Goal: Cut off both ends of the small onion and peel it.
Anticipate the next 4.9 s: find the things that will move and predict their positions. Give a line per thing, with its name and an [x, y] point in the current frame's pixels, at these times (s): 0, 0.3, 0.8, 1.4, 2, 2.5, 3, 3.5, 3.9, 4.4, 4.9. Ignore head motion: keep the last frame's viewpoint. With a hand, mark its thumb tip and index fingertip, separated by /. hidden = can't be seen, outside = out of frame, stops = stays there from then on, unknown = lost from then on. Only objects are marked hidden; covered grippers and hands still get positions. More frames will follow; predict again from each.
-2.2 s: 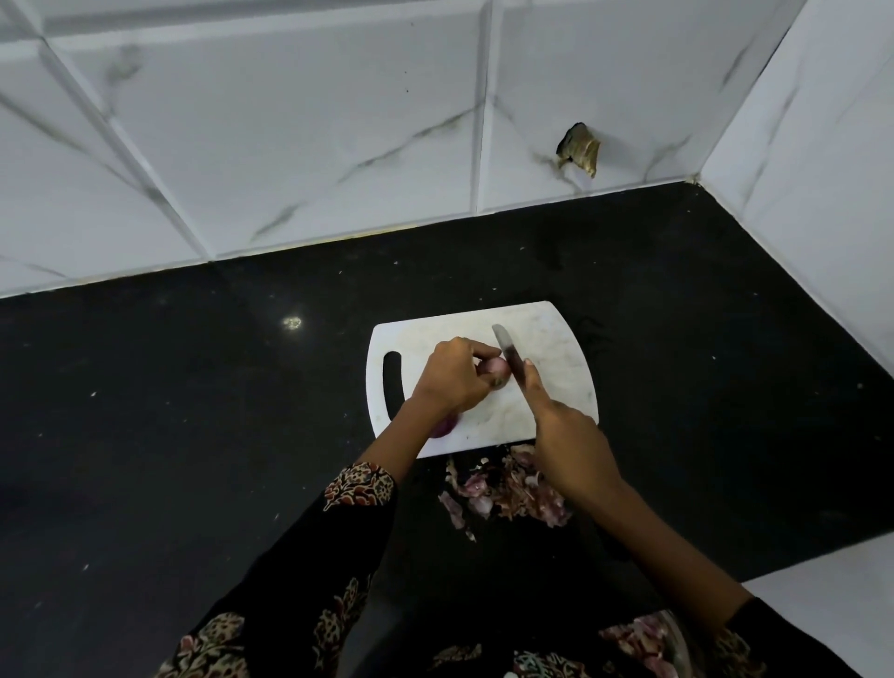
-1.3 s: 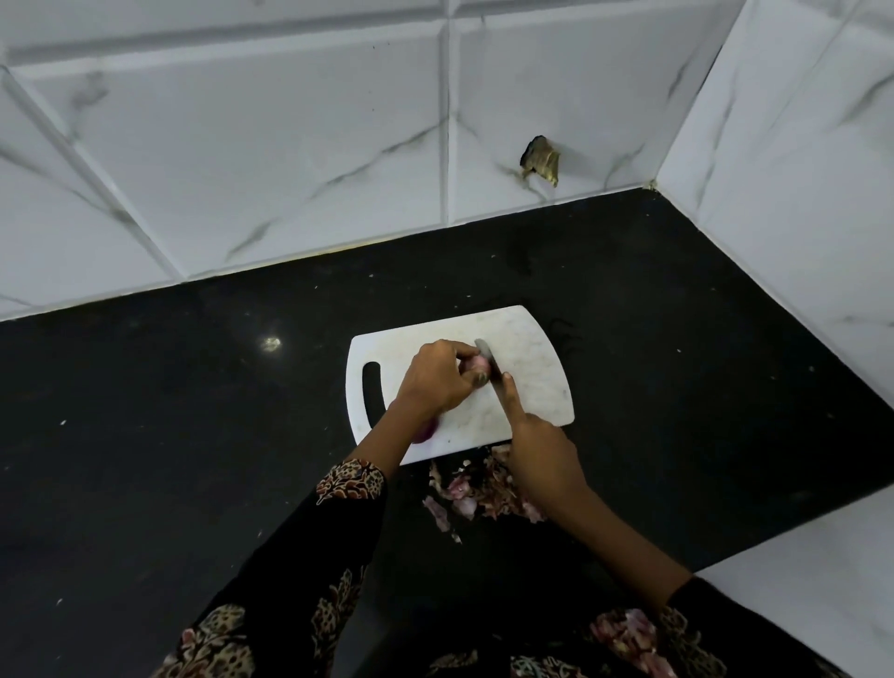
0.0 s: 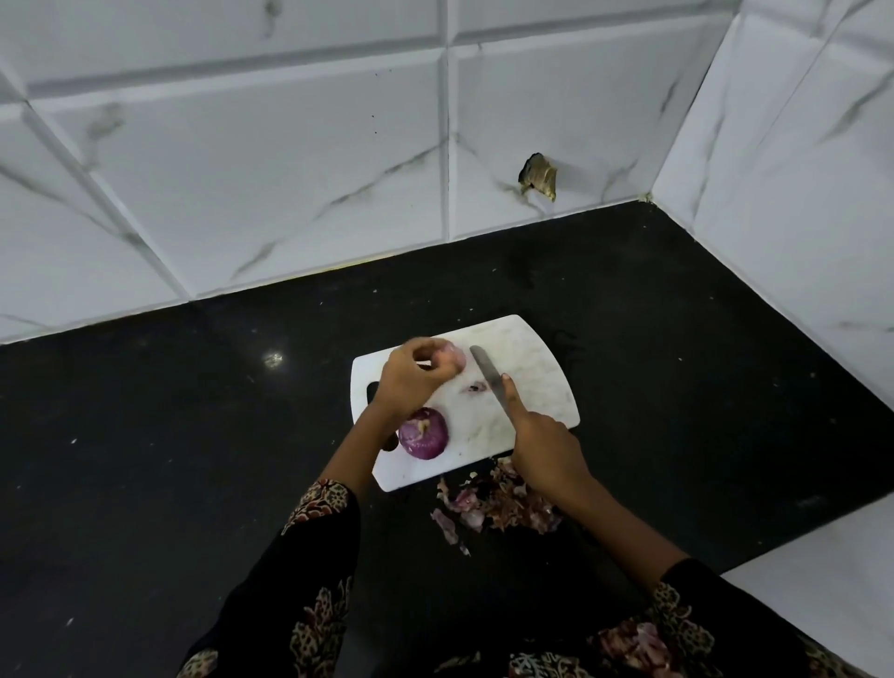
small red onion: [447, 358] [430, 339] [477, 364] [444, 372] [456, 377] [459, 376] [459, 376] [461, 374] [460, 374] [457, 372] [421, 361]
black-handled kitchen knife: [499, 387] [509, 383] [515, 379] [510, 391] [492, 379] [488, 386] [477, 367] [474, 364] [474, 362] [482, 388] [479, 384]
onion end piece: [476, 387] [476, 387] [476, 387] [483, 375] [529, 377] stops
left hand: [456, 362]/[448, 346] [423, 335]/[442, 329] [477, 365]/[477, 353] [457, 380]/[450, 366] [464, 388]/[454, 368] [466, 388]/[458, 377] [465, 379]/[462, 372] [467, 375]/[462, 376] [468, 375]/[462, 374] [468, 375]/[461, 371] [431, 375]/[421, 354]
right hand: [526, 435]/[508, 361] [513, 403]/[521, 353] [488, 369]/[500, 366] [492, 373]/[493, 367] [496, 396]/[493, 348] [501, 415]/[495, 349] [498, 405]/[484, 339] [501, 402]/[482, 336] [501, 404]/[483, 338] [507, 435]/[489, 367] [496, 423]/[483, 355]

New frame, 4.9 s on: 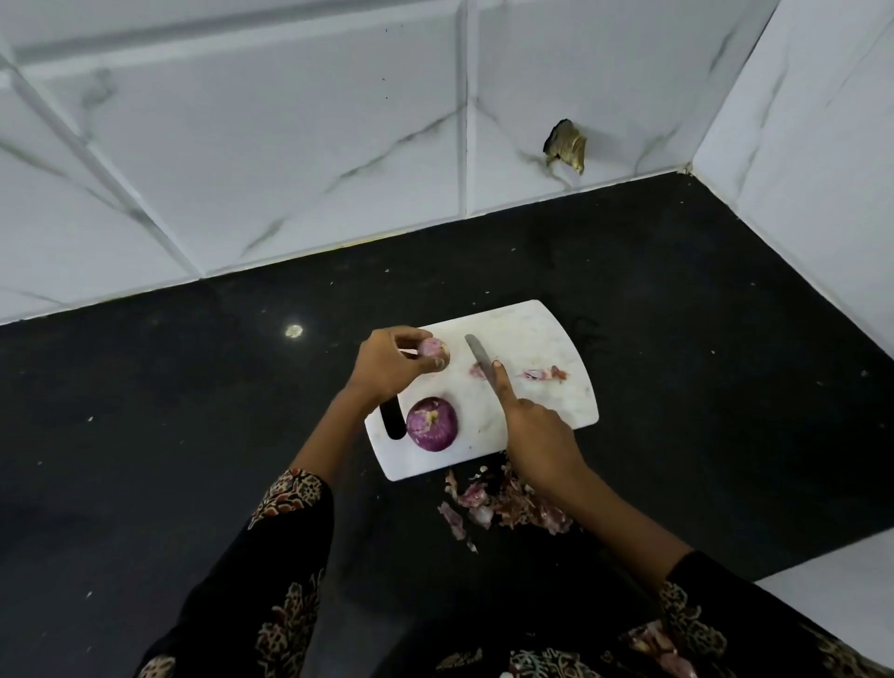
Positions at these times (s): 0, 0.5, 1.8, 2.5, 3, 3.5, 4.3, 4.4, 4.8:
small red onion: [432, 350] [448, 345] [458, 347] [482, 338] [477, 337] [458, 340] [477, 359] [480, 361] [470, 351]
black-handled kitchen knife: [492, 376] [556, 322] [559, 331] [559, 331] [557, 331] [530, 368] [499, 337] stops
onion end piece: [545, 373] [545, 373] [546, 411] hidden hidden hidden hidden hidden hidden
onion end piece: [478, 370] [478, 370] [544, 399] hidden hidden hidden hidden hidden hidden
left hand: [442, 364]/[433, 342] [459, 356]/[447, 333] [471, 360]/[459, 334] [474, 328]/[481, 327] [468, 321]/[475, 333] [436, 305]/[485, 334] [464, 339]/[480, 360] [465, 344]/[481, 366] [455, 335]/[477, 354]
right hand: [509, 417]/[498, 346] [562, 326]/[561, 326] [547, 377]/[531, 369] [498, 344]/[499, 316] [603, 346]/[602, 320] [545, 402]/[552, 387] [483, 361]/[482, 353] [489, 360]/[486, 358] [469, 367]/[471, 348]

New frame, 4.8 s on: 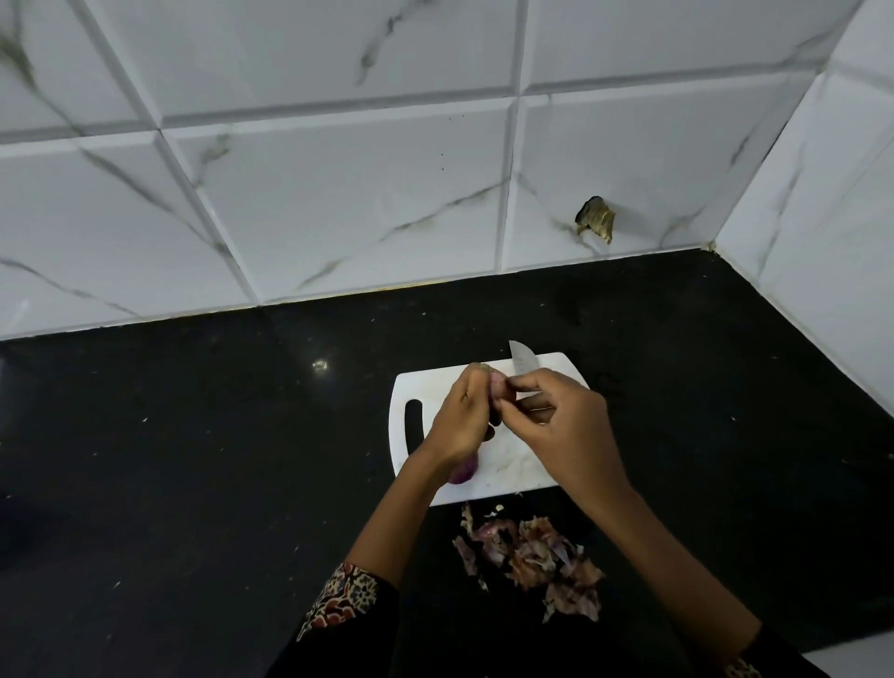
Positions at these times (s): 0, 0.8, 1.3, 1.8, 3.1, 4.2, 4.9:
small red onion: [499, 387] [495, 409] [496, 405] [497, 411] [506, 417] [507, 413] [505, 422]
left hand: [486, 372]/[505, 391] [481, 388]/[497, 414] [478, 384]/[495, 406] [485, 389]/[492, 410] [492, 377]/[509, 422] [491, 411]/[511, 425] [495, 383]/[507, 417]
right hand: [498, 400]/[501, 384] [506, 410]/[504, 400] [497, 415]/[498, 408] [502, 413]/[502, 413] [520, 417]/[522, 419] [514, 409]/[525, 417] [504, 419]/[509, 410]

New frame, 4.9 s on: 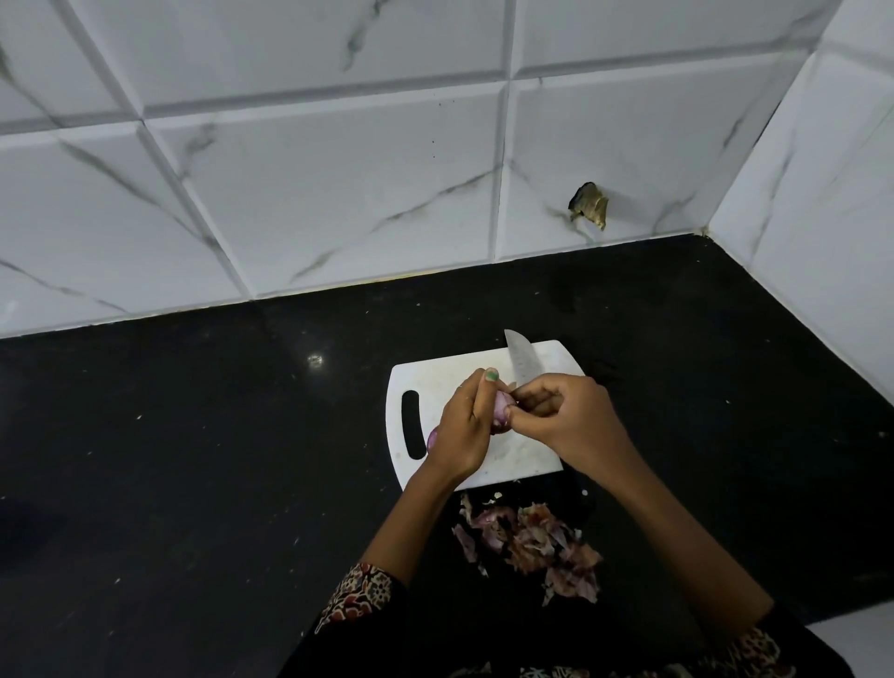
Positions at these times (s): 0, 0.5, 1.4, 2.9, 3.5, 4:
small red onion: [501, 410] [492, 405] [511, 400] [500, 391] [493, 384] [490, 389]
left hand: [490, 371]/[503, 405] [476, 367]/[503, 406] [508, 374]/[521, 390] [490, 369]/[502, 372] [497, 374]/[494, 363] [479, 369]/[501, 368]
right hand: [500, 406]/[505, 397] [504, 406]/[502, 390] [529, 377]/[526, 378] [527, 387]/[514, 375] [508, 387]/[510, 389] [551, 372]/[560, 376]

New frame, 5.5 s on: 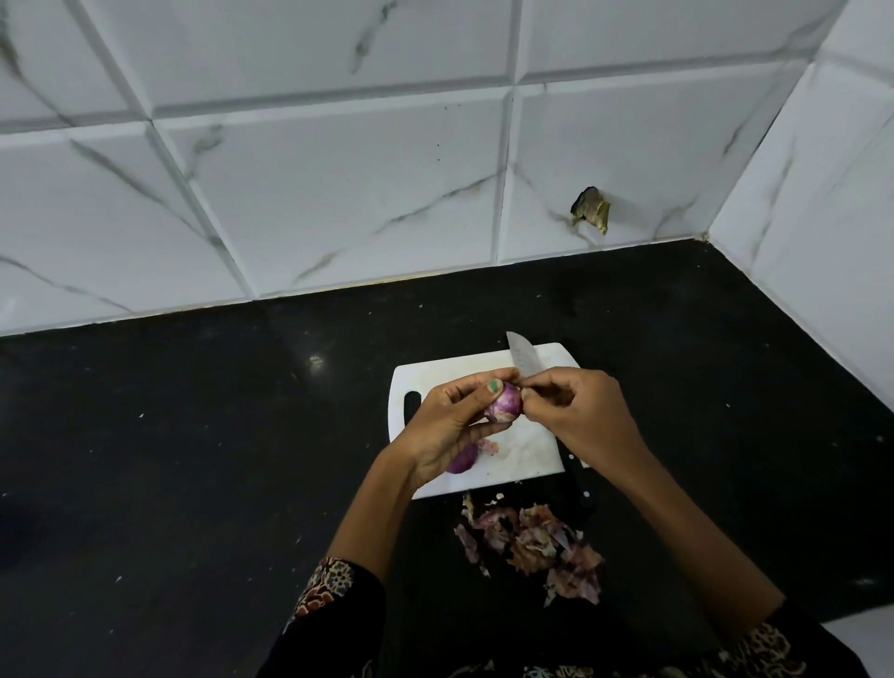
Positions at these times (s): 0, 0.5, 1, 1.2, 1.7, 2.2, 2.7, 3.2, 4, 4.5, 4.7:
small red onion: [504, 403] [496, 393] [500, 401] [495, 393] [497, 388] [493, 387] [458, 378] [488, 390] [478, 395] [487, 398] [493, 392]
pink strip of onion skin: hidden [526, 389] [520, 408] [527, 406] [522, 417] [518, 429] [503, 473] stops
left hand: [502, 384]/[519, 375] [492, 372]/[515, 366] [502, 382]/[515, 370] [489, 372]/[508, 364] [486, 367]/[512, 375] [482, 363]/[515, 389] [443, 363]/[482, 381] [475, 361]/[522, 390] [455, 358]/[505, 394] [470, 385]/[510, 400] [491, 382]/[522, 399]
right hand: [519, 395]/[514, 384] [539, 391]/[541, 396] [510, 385]/[512, 385] [532, 396]/[530, 396] [498, 387]/[508, 382] [515, 412]/[517, 405] [505, 456]/[513, 470] [487, 401]/[495, 383] [535, 449]/[530, 453] [517, 396]/[507, 385] [510, 398]/[507, 376]

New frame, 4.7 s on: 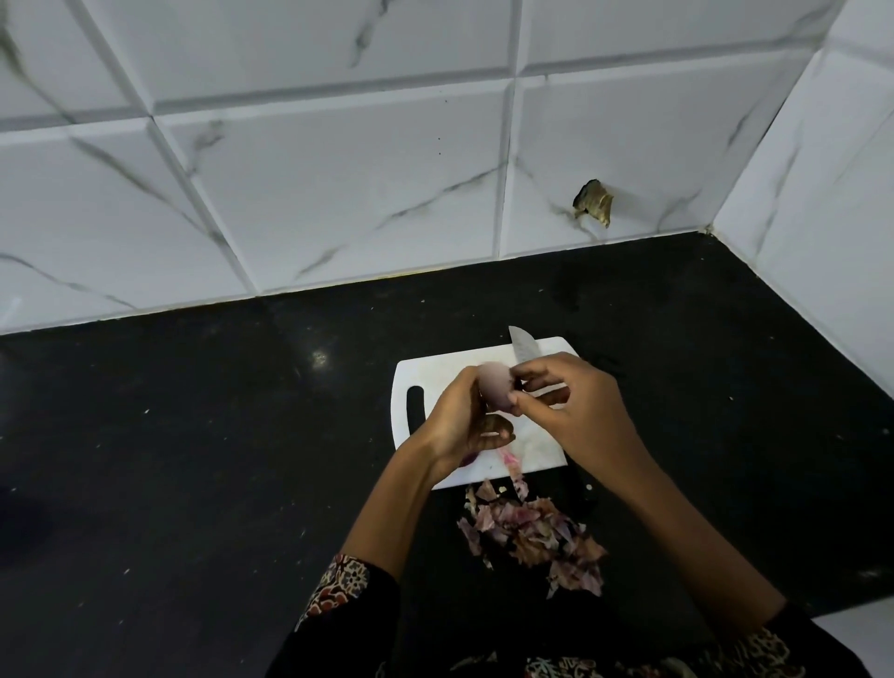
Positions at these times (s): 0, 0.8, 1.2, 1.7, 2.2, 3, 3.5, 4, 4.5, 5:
left hand: [493, 376]/[524, 393] [503, 361]/[516, 393] [507, 367]/[520, 394] [494, 351]/[510, 385] [491, 353]/[520, 385] [494, 355]/[517, 380] [472, 349]/[507, 383] [481, 349]/[509, 390] [486, 358]/[517, 395] [488, 359]/[509, 405]
right hand: [512, 391]/[508, 370] [515, 387]/[522, 380] [531, 386]/[527, 384] [535, 374]/[536, 377] [517, 380]/[516, 371] [513, 383]/[521, 375] [523, 373]/[528, 376] [536, 403]/[533, 404] [501, 392]/[506, 373] [523, 389]/[521, 385]

